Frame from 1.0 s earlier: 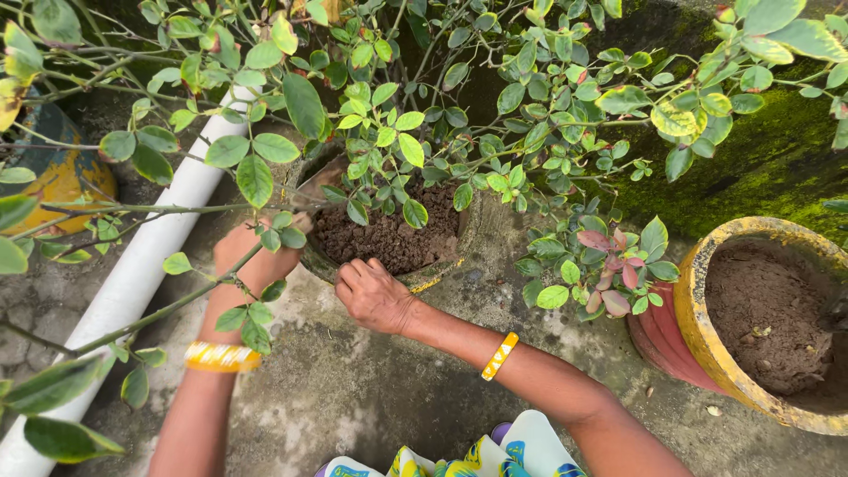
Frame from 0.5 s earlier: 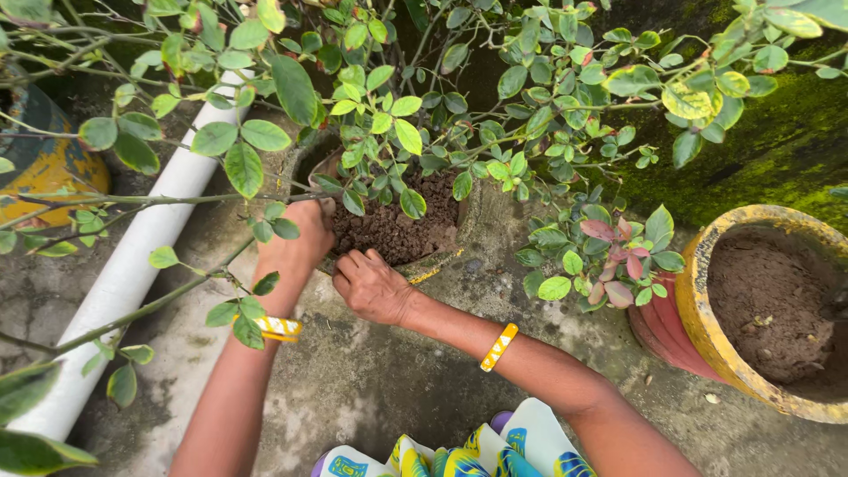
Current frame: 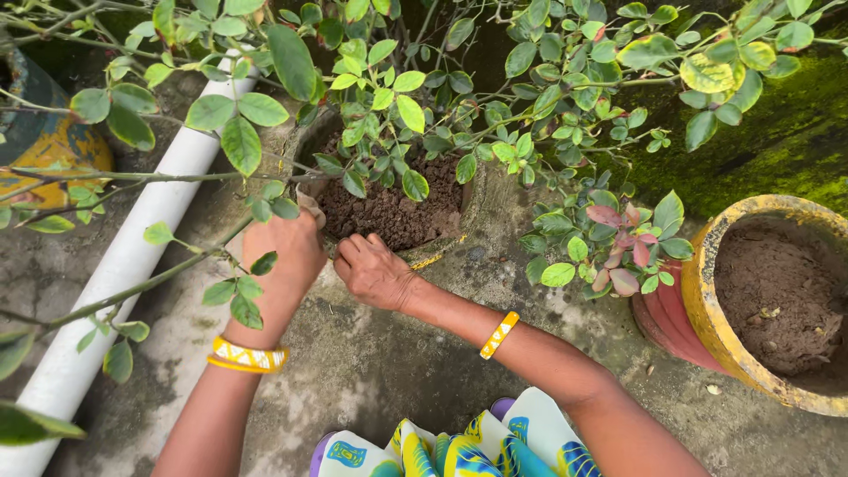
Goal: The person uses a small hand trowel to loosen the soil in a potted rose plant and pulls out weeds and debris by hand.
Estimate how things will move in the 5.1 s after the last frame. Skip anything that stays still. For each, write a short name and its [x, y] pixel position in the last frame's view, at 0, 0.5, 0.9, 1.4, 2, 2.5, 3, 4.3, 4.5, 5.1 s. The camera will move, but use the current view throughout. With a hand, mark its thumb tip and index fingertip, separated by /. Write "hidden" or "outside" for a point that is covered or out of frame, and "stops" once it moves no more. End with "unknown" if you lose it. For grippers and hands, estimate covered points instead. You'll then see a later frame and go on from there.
small hand trowel: [307, 201] [289, 219] [304, 195] [309, 190] [314, 167] [312, 178] [309, 171] [321, 170] [313, 172] [334, 173]
left hand: [309, 226]/[301, 217] [288, 245]/[276, 231] [307, 215]/[297, 212] [306, 209]/[295, 207] [319, 197]/[317, 201] [321, 214]/[307, 218] [314, 226]/[295, 231] [316, 193]/[306, 191] [305, 205]/[295, 203] [330, 192]/[323, 185]

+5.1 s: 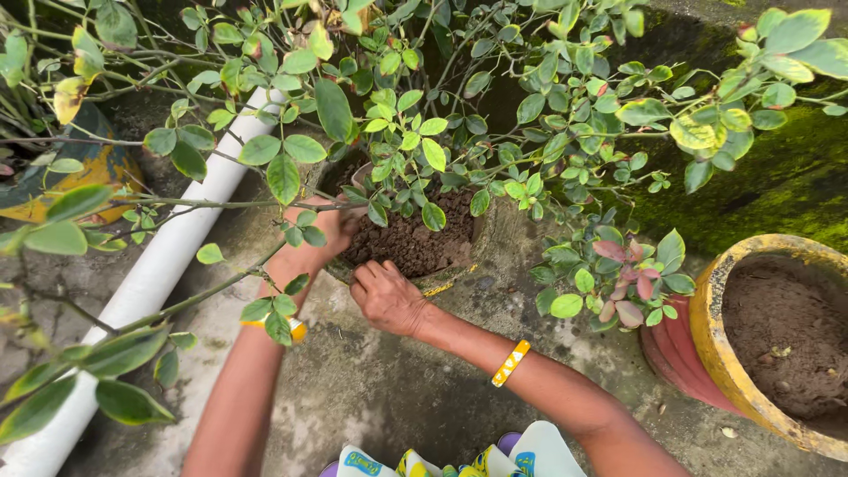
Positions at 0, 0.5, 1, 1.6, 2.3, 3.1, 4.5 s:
small hand trowel: [354, 201] [357, 201] [339, 215] [322, 218] [325, 224] [322, 242] [338, 233]
left hand: [349, 219]/[343, 212] [355, 215]/[352, 210] [334, 231]/[327, 231] [319, 246]/[316, 236] [313, 266]/[313, 245] [317, 274]/[307, 245] [330, 264]/[325, 261]

